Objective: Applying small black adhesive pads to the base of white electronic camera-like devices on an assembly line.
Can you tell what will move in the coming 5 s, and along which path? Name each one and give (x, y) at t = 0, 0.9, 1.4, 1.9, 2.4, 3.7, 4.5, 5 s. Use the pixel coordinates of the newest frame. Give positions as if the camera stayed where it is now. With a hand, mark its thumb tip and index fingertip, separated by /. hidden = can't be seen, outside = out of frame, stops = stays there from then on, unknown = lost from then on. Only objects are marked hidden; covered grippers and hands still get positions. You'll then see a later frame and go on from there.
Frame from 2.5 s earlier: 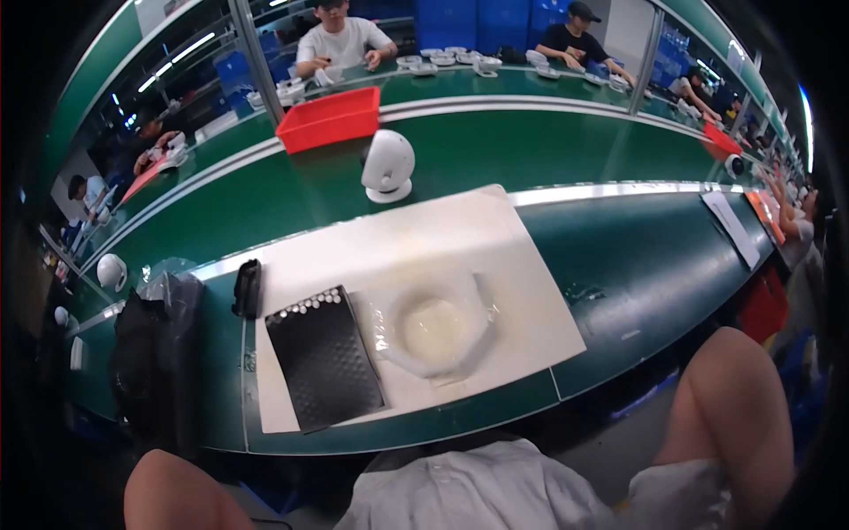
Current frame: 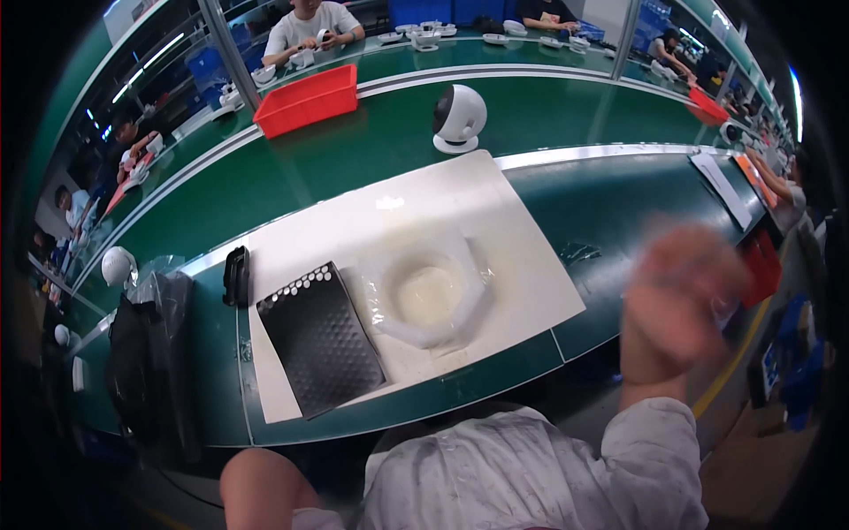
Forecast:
white round camera device: (459, 119) (447, 118) (421, 273) (411, 280) (411, 280) (411, 280) (425, 271) (417, 267)
black sheet of adhesive pads: (321, 339) (321, 339) (321, 339) (441, 376) (469, 362) (470, 360) (482, 368) (483, 371)
small black adhesive pad: hidden hidden hidden hidden hidden hidden (443, 191) (424, 241)
small black adhesive pad: hidden hidden hidden hidden hidden (510, 179) (462, 175) (398, 182)
right hand: (693, 359)/(689, 314) (459, 123)/(466, 112) (436, 242)/(428, 226) (467, 383)/(433, 311) (466, 334)/(456, 304) (467, 257)/(476, 184) (482, 232)/(450, 189) (439, 240)/(407, 188)

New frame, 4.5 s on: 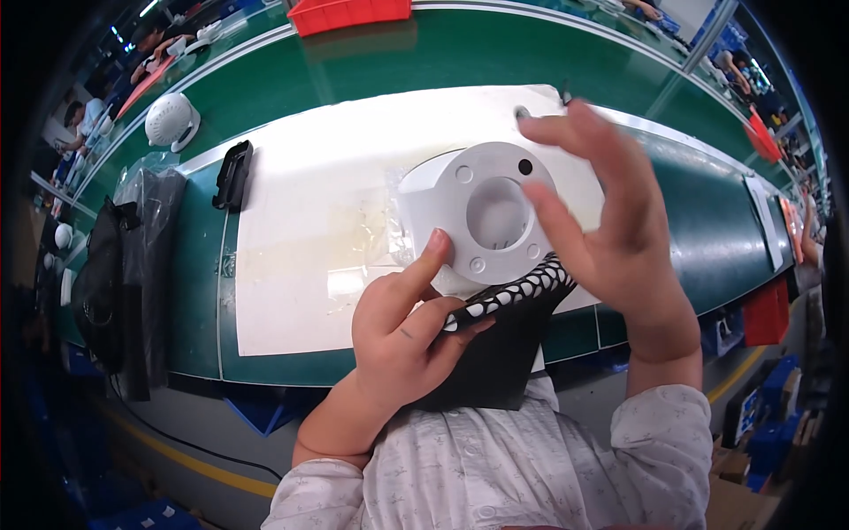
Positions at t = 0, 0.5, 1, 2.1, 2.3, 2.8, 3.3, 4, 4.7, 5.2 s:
white round camera device: (480, 212) (470, 203) (478, 197) (493, 173) (506, 172) (527, 196) (524, 203) (511, 207) (504, 208) (492, 210)
small black adhesive pad: (521, 114) (476, 172) (475, 156) (475, 156) (475, 156) (475, 156) (475, 156) (475, 156) (475, 156) (462, 181)
small black adhesive pad: (565, 97) (465, 86) (512, 206) (490, 248) (490, 248) (490, 248) (490, 248) (490, 248) (490, 248) (477, 272)
small black adhesive pad: hidden hidden hidden hidden hidden (546, 237) (558, 232) (543, 243) (539, 248) (535, 256)
left hand: (471, 318)/(450, 302) (481, 311)/(459, 298) (477, 311)/(458, 297) (475, 301)/(435, 297) (475, 300)/(435, 300) (477, 306)/(438, 310) (472, 307)/(436, 310) (474, 313)/(440, 308) (470, 312)/(444, 306) (464, 335)/(428, 326)
right hand: (564, 181)/(556, 106) (502, 175)/(478, 94) (523, 218)/(532, 202) (524, 283)/(528, 250) (531, 285)/(536, 278) (558, 242)/(563, 236) (555, 250)/(566, 239) (546, 251)/(547, 237) (547, 325)/(541, 246) (519, 185)/(508, 145)

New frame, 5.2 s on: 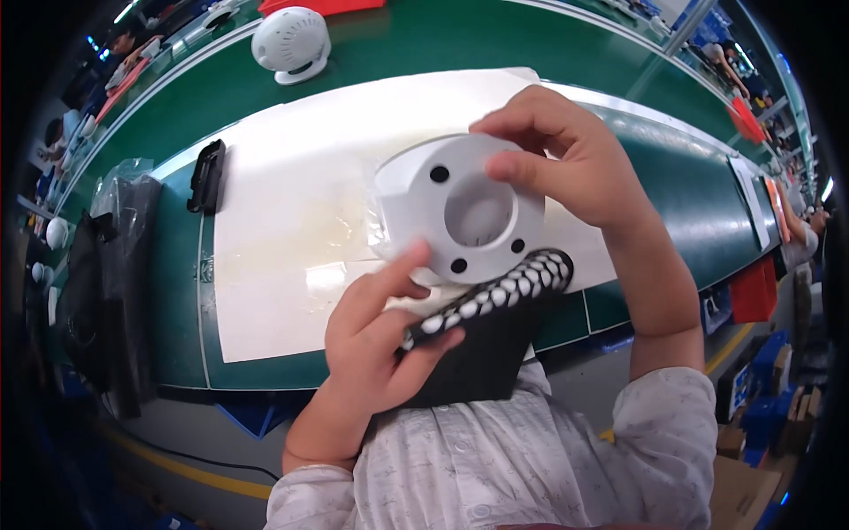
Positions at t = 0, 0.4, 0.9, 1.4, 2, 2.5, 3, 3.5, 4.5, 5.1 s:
white round camera device: (459, 207) (398, 89) (434, 10) (512, 14) stops
white round camera device: (292, 44) (292, 44) (292, 44) (336, 22) (397, 44) (467, 204) (467, 204) (467, 204) (469, 210) (466, 214)
black sheet of adhesive pads: (480, 334) (365, 331) (342, 319) (350, 320) (376, 342) (456, 342) (467, 345) (467, 351) (484, 339) (484, 344)
small black adhesive pad: (439, 174) (441, 67) hidden hidden hidden hidden hidden hidden hidden hidden
small black adhesive pad: (459, 265) (447, 156) hidden hidden hidden hidden hidden hidden hidden hidden
small black adhesive pad: (517, 245) (506, 146) hidden hidden hidden hidden hidden hidden hidden hidden
small black adhesive pad: hidden hidden hidden hidden hidden hidden hidden hidden (484, 123) (469, 150)
left hand: (452, 328)/(414, 322) (303, 340)/(294, 340) (279, 322)/(291, 313) (314, 330)/(301, 316) (344, 363)/(307, 348) (422, 346)/(398, 330) (427, 334)/(414, 325) (432, 335)/(419, 336) (443, 318)/(433, 305) (450, 324)/(438, 310)
right hand: (496, 174)/(484, 133) (452, 47)/(443, 53) (442, 67)/(450, 65) (327, 87)/(347, 66) (452, 21)/(446, 24) (568, 247)/(533, 219) (507, 328)/(515, 295) (511, 328)/(532, 310) (520, 148)/(495, 32) (504, 157)/(506, 47)

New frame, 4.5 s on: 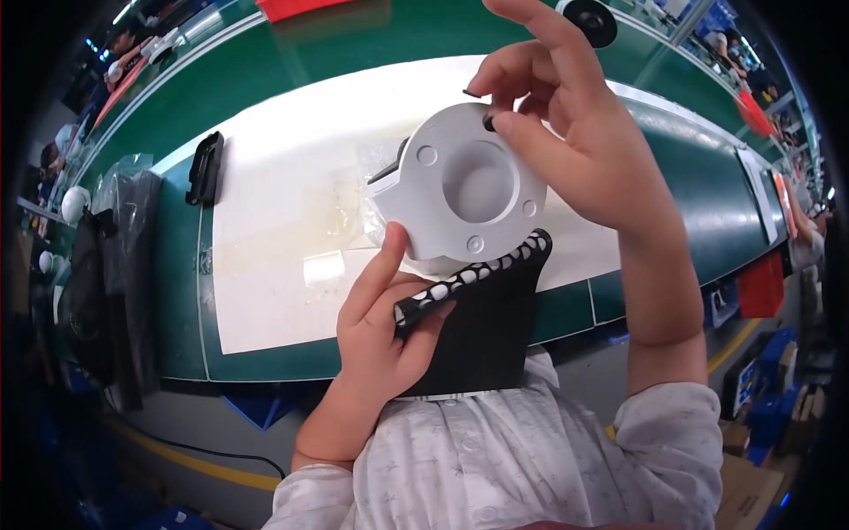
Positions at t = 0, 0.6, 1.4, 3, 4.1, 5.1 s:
white round camera device: (462, 185) (457, 190) (445, 197) (450, 192) (456, 197) (455, 200)
black sheet of adhesive pads: (480, 321) (481, 326) (479, 336) (478, 339) (476, 332) (480, 332)
small black adhesive pad: (472, 93) (458, 120) (439, 157) stops
small black adhesive pad: hidden hidden (441, 59) (488, 246) stops
right hand: (509, 112)/(478, 1) (493, 121)/(486, 7) (471, 173)/(441, 78) (506, 243)/(502, 240) (550, 209)/(555, 197) (561, 244)/(550, 215)

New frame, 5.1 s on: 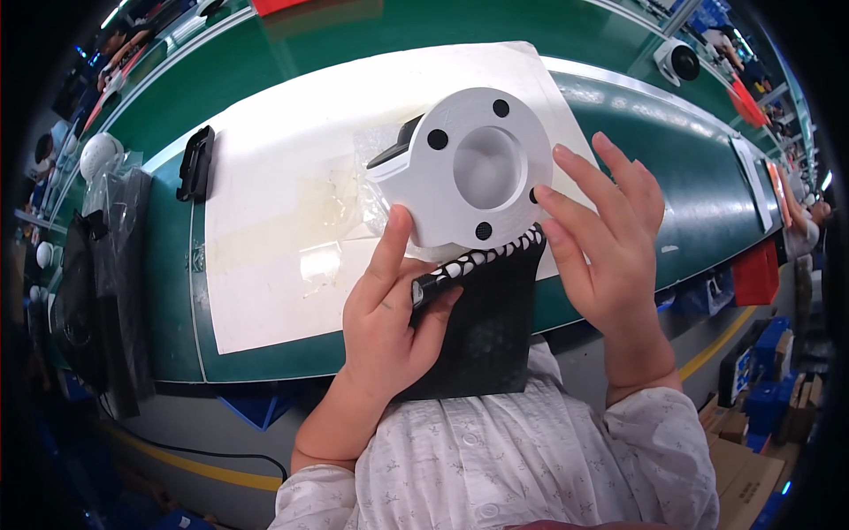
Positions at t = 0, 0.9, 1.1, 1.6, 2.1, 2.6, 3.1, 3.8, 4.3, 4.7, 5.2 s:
white round camera device: (466, 171) hidden hidden outside outside outside stops
black sheet of adhesive pads: (482, 318) (537, 366) (491, 350) (494, 339) (489, 340) (405, 210) (413, 212) (425, 217) stops
small black adhesive pad: (483, 231) (482, 233) (450, 246) hidden hidden hidden hidden hidden hidden hidden hidden
small black adhesive pad: (535, 195) (536, 200) (513, 235) hidden hidden hidden hidden hidden hidden hidden hidden
left hand: (439, 288)/(432, 275) (483, 357)/(514, 338) (481, 346)/(490, 331) (487, 332)/(497, 306) (480, 328)/(490, 303) (354, 154)/(350, 136) (360, 155)/(357, 143) (373, 156)/(370, 144) stops
right hand: (561, 226)/(550, 197) (455, 186)/(433, 112) (442, 175)/(443, 128) outside (445, 50)/(456, 33) (479, 102)/(477, 86) (455, 155)/(448, 83) (454, 152)/(444, 111) stops

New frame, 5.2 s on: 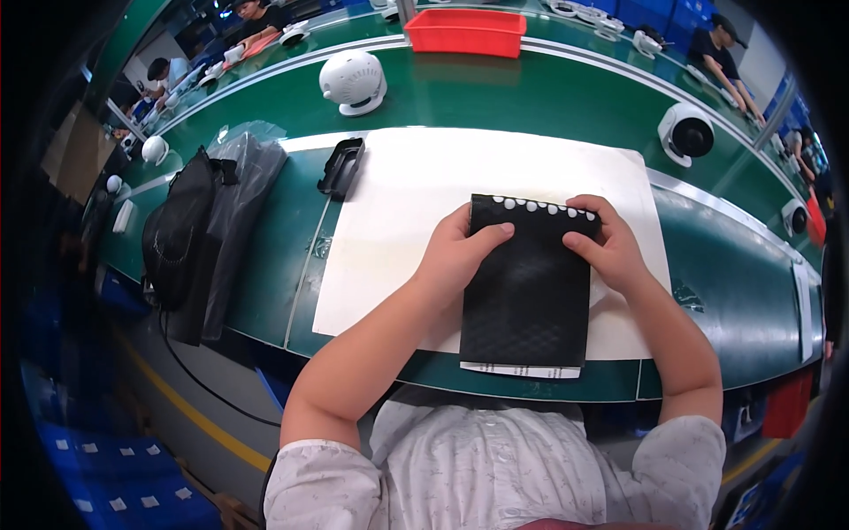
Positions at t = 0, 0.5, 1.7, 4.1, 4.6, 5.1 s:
black sheet of adhesive pads: (528, 284) hidden (532, 284) (533, 290) (527, 284) (545, 291)

